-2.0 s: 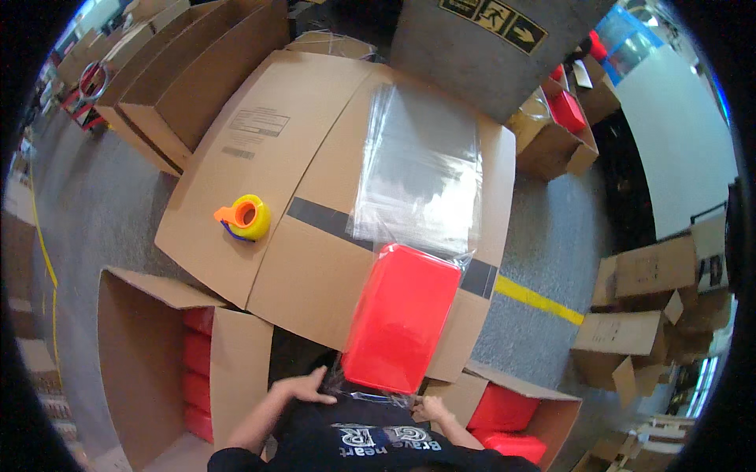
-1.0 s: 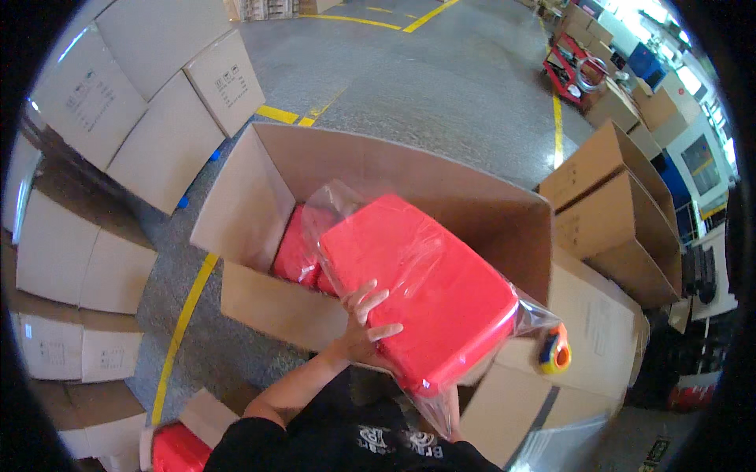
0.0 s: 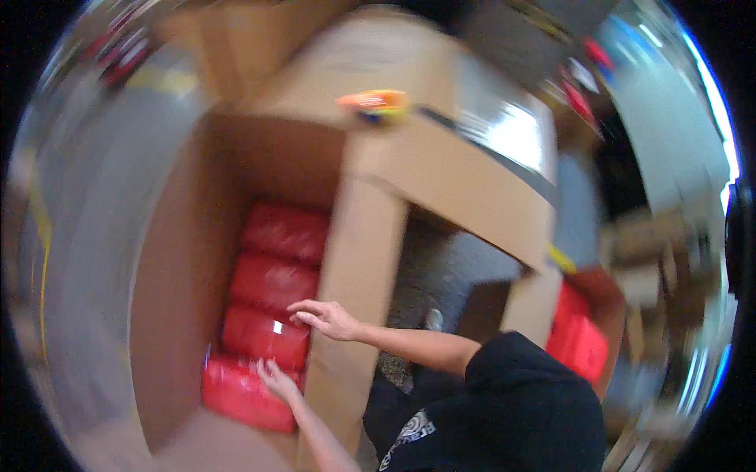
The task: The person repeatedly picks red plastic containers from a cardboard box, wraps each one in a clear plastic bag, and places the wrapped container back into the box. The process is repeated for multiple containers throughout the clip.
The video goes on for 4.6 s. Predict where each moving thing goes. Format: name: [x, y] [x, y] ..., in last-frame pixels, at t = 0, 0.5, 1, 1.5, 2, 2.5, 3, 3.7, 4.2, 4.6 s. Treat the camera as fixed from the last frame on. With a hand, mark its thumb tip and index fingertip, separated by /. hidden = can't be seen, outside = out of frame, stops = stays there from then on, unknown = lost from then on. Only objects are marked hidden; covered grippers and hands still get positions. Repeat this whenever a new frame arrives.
red plastic case: [579, 348] [579, 348] [562, 351] [587, 279] [507, 209] [512, 189] [513, 180] [513, 186] [517, 186] [511, 191]
clear plastic bag: hidden hidden hidden hidden hidden [488, 119] [488, 123] [487, 122] [491, 133] [499, 126]
left hand: [267, 361]/[262, 358] [574, 314]/[560, 301] [555, 346]/[556, 310] [529, 272]/[533, 280] [436, 233]/[441, 243] [508, 163]/[497, 157] [510, 158]/[502, 152] [513, 163]/[506, 155] [533, 170]/[524, 158] [513, 162]/[503, 152]
right hand: [303, 317]/[296, 312] [603, 366]/[597, 370] [585, 365]/[576, 363] [650, 276]/[633, 261] [501, 154]/[501, 166] [495, 141]/[495, 137] [500, 147]/[497, 141] [498, 147]/[496, 143] [505, 170]/[502, 168] [519, 158]/[519, 158]

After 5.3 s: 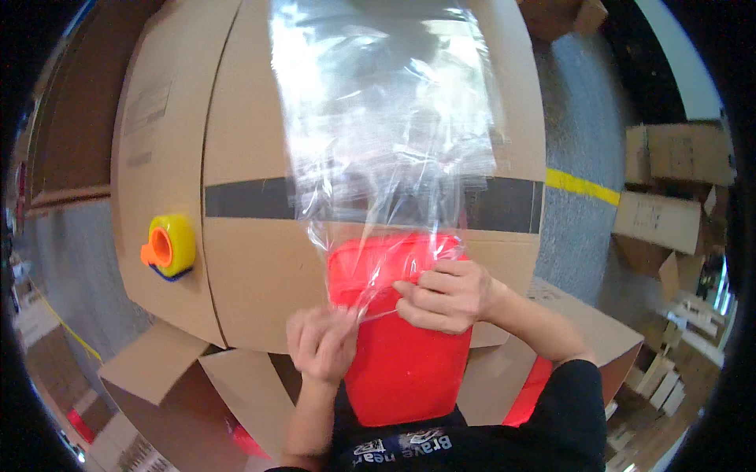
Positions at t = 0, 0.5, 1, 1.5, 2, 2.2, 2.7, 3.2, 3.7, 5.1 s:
red plastic case: [402, 330] [402, 330] [402, 330] [419, 324] [409, 327] [410, 327] [410, 327] [420, 327] [428, 318] [386, 306]
clear plastic bag: [384, 189] [396, 174] [403, 200] [425, 188] [416, 206] [422, 212] [413, 226] [424, 237] [430, 259] [382, 252]
left hand: [356, 316]/[352, 312] [373, 293]/[378, 288] [380, 325]/[389, 317] [343, 306]/[348, 283] [342, 306]/[341, 289] [339, 307]/[344, 299] [335, 306]/[335, 273] [335, 333]/[344, 296] [355, 389]/[352, 354] [340, 368]/[334, 362]
right hand: [413, 302]/[411, 300] [480, 246]/[486, 236] [475, 265]/[485, 256] [467, 301]/[468, 288] [488, 301]/[500, 287] [488, 298]/[495, 292] [471, 290]/[470, 281] [465, 330]/[465, 322] [462, 371]/[462, 358] [468, 342]/[471, 322]

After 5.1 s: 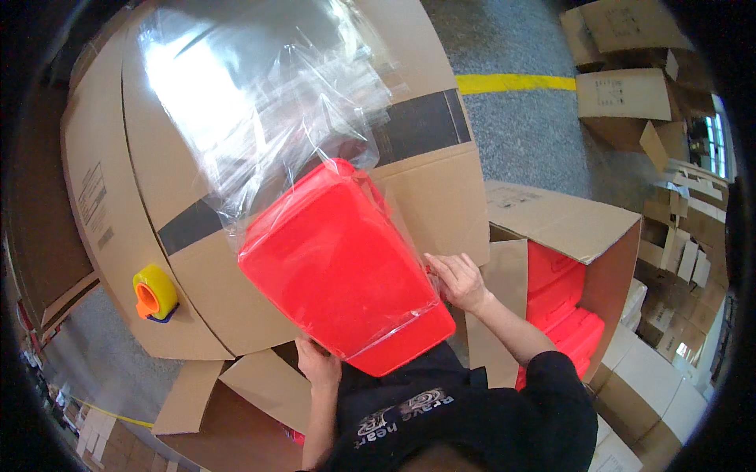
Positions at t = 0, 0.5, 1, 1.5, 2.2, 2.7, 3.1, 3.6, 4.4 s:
red plastic case: [346, 267] [348, 267] [400, 250] [391, 242] [271, 364] [269, 443] [293, 412] [285, 423] [285, 423]
clear plastic bag: [321, 218] [322, 226] [398, 241] [390, 235] [269, 365] [270, 443] [293, 412] [285, 423] [285, 423]
left hand: [330, 338]/[322, 335] [345, 341]/[343, 334] [370, 374]/[362, 352] [373, 350]/[367, 333] [309, 437]/outside [292, 471]/outside [300, 414]/[298, 418] [298, 427]/[291, 431] [563, 335]/[564, 322]
right hand: [440, 273]/[432, 253] [444, 276]/[432, 256] [459, 344]/[457, 338] [455, 313]/[451, 306] [308, 287]/[304, 273] [280, 423]/[268, 399] [307, 408]/[279, 403] [292, 422]/[283, 414] [566, 360]/[556, 363]

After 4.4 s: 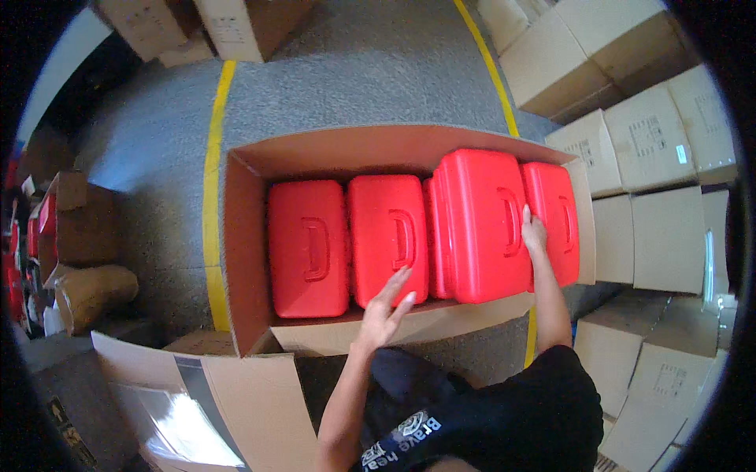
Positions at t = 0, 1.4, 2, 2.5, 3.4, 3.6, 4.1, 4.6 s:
red plastic case: [484, 224] [282, 443] [265, 468] [257, 471] [275, 470] outside [273, 461] [305, 427]
clear plastic bag: hidden [179, 437] [179, 437] [187, 437] outside outside [210, 461] [228, 426]
left hand: [413, 299]/[407, 273] [287, 464]/[280, 450] [252, 462]/[247, 466] [253, 466]/[247, 470] [275, 465]/[262, 470] outside [277, 455]/[257, 460] [297, 447]/[297, 433]
right hand: [522, 204]/[525, 209] [277, 442]/[252, 426] [191, 418]/[183, 418] [188, 422]/[189, 422] [248, 461]/[243, 462] [259, 461]/[255, 462] [231, 421]/[228, 425] [259, 397]/[255, 394]

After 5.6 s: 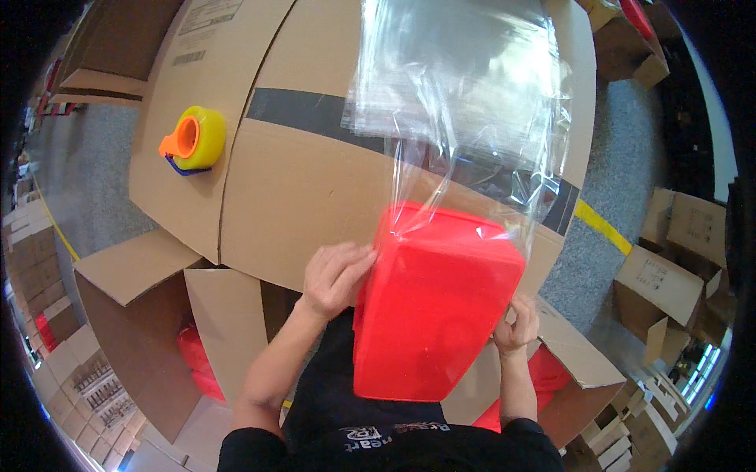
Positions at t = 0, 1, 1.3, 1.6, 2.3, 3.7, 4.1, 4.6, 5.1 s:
red plastic case: [432, 302] [437, 301] [428, 303] [427, 283] [419, 267] [199, 309] [184, 310] stops
red plastic case: hidden hidden hidden hidden hidden hidden hidden outside [439, 460]
clear plastic bag: [472, 177] [451, 187] [440, 215] [437, 231] [419, 251] [199, 309] [184, 310] stops
left hand: [360, 265]/[366, 257] [345, 307]/[369, 260] [339, 351]/[355, 316] [339, 364]/[331, 326] [362, 355]/[336, 303] [198, 324]/[209, 313] [201, 322]/[208, 312] [510, 383]/[528, 370] [495, 374]/[518, 363]
right hand: [500, 302]/[509, 296] [470, 325]/[473, 317] [454, 361]/[452, 353] [435, 381]/[436, 370] [449, 320]/[444, 307] [214, 318]/[199, 292] [189, 323]/[184, 308] [518, 409]/[525, 407] outside

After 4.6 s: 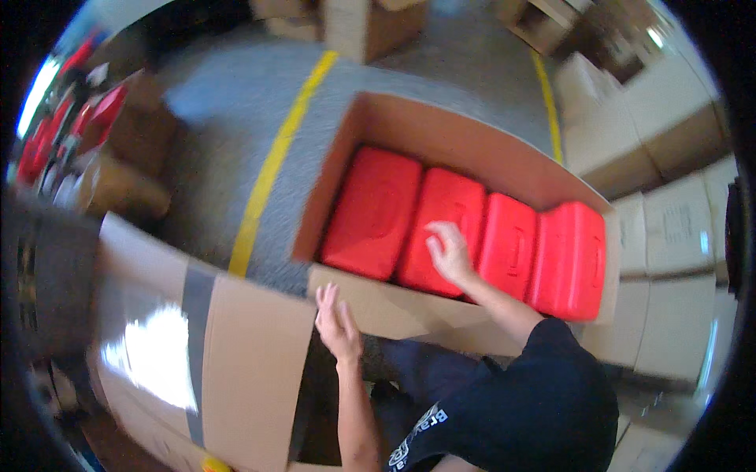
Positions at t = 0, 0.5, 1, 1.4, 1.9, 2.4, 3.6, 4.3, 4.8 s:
red plastic case: [571, 260] [562, 272] [500, 228] [427, 266] [269, 390] [210, 419] [225, 429] stops
clear plastic bag: [148, 348] [148, 348] [148, 348] [148, 348] [148, 348] [148, 348] [158, 350] [175, 385] [169, 409]
left hand: [348, 305]/[332, 286] [397, 271]/[380, 246] [476, 226]/[450, 218] [427, 315]/[381, 286] [302, 419]/[288, 413] [229, 393]/[215, 394] [239, 414]/[223, 416] [234, 415]/[218, 414] [216, 409]/[203, 412]
right hand: [432, 241]/[431, 230] [593, 272]/[593, 287] [538, 232]/[524, 234] [492, 248]/[470, 246] [312, 332]/[306, 331] [182, 332]/[169, 332] [185, 339]/[180, 339] [216, 365]/[216, 365] [211, 388]/[209, 381]

